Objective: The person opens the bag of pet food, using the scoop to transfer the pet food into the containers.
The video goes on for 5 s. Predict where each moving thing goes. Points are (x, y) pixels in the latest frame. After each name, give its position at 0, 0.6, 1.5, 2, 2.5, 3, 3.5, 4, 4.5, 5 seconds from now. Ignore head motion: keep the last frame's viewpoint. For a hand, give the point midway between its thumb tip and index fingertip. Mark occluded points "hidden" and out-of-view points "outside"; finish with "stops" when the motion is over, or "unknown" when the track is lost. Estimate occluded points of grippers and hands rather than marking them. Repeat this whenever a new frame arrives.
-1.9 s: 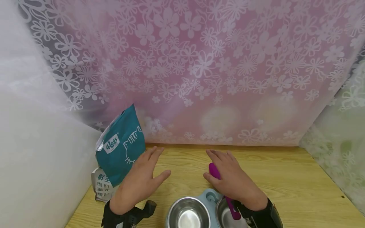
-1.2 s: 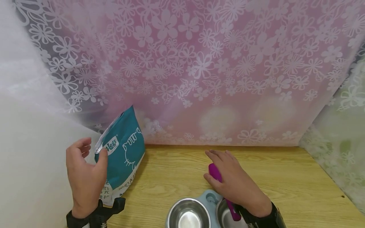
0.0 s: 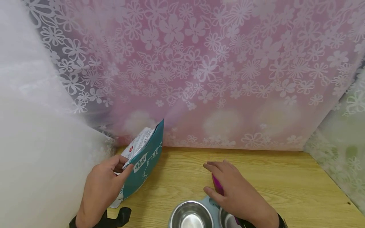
teal and white pet food bag: (140, 163) (142, 166) (143, 170) (144, 172) (146, 172) (148, 172) (144, 170) (145, 169) (144, 171) (145, 172)
left hand: (134, 166) (138, 184) (149, 203) (158, 191) (159, 185) (153, 181) (148, 189) (141, 189) (129, 178) (128, 179)
right hand: (206, 176) (188, 194) (166, 188) (166, 189) (165, 191) (168, 199) (154, 193) (149, 195) (148, 202) (148, 202)

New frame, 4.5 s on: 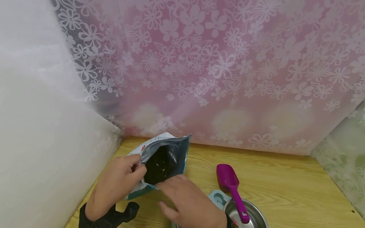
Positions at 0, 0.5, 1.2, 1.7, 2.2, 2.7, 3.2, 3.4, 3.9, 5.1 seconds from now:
purple plastic scoop: (232, 187) (232, 187) (232, 187) (232, 187) (232, 187) (232, 187) (232, 184) (234, 179) (243, 167) (200, 169)
left hand: (142, 170) (141, 171) (156, 185) (155, 178) (151, 174) (151, 174) (149, 176) (148, 175) (149, 175) (152, 175)
right hand: (159, 195) (159, 195) (163, 184) (165, 182) (217, 188) (235, 198) (244, 206) (250, 194) (259, 162) (218, 173)

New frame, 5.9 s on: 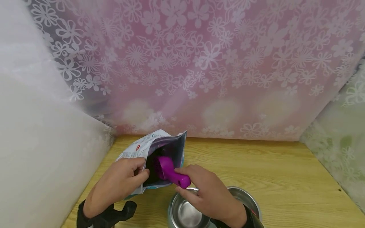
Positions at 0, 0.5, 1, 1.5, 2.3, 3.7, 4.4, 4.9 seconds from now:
purple plastic scoop: (171, 173) (173, 168) (174, 168) (172, 169) (160, 175) (178, 155) (184, 151) (191, 152)
left hand: (145, 174) (145, 175) (146, 174) (145, 173) (146, 173) (139, 168) stops
right hand: (178, 180) (179, 180) (179, 174) (178, 174) (175, 174) (211, 145) (222, 143) (232, 141)

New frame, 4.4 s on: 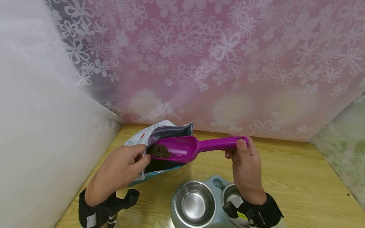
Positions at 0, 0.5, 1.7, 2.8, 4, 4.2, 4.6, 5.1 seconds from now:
purple plastic scoop: (197, 147) (204, 148) (225, 154) (245, 186) (243, 186) (243, 185) (241, 185) (240, 188)
right hand: (237, 140) (247, 139) (275, 143) (283, 169) (280, 169) (279, 170) (275, 172) (272, 174)

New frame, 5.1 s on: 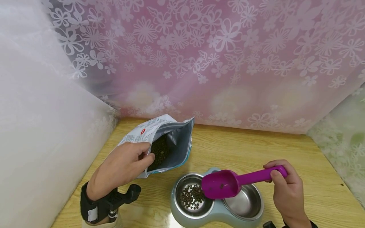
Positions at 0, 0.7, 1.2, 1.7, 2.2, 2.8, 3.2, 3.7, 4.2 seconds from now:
teal and white pet food bag: (157, 144) (157, 145) (156, 146) (156, 147) (158, 148) stops
purple plastic scoop: (239, 181) (233, 185) (221, 178) (207, 171) (191, 162) (171, 177) (172, 177) (183, 156) (182, 156)
left hand: (149, 159) (149, 159) (149, 159) (150, 160) (153, 163) (157, 168) (159, 168) (156, 167) (156, 165)
right hand: (271, 168) (262, 183) unknown

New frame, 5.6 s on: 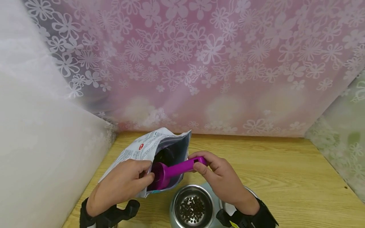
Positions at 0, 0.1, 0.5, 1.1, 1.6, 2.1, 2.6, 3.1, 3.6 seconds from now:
purple plastic scoop: (169, 172) (170, 170) (178, 165) (184, 163) (188, 161) (194, 156) (204, 152) stops
right hand: (194, 163) (198, 158) (210, 148) (218, 142) (225, 139) (234, 136) (243, 133) stops

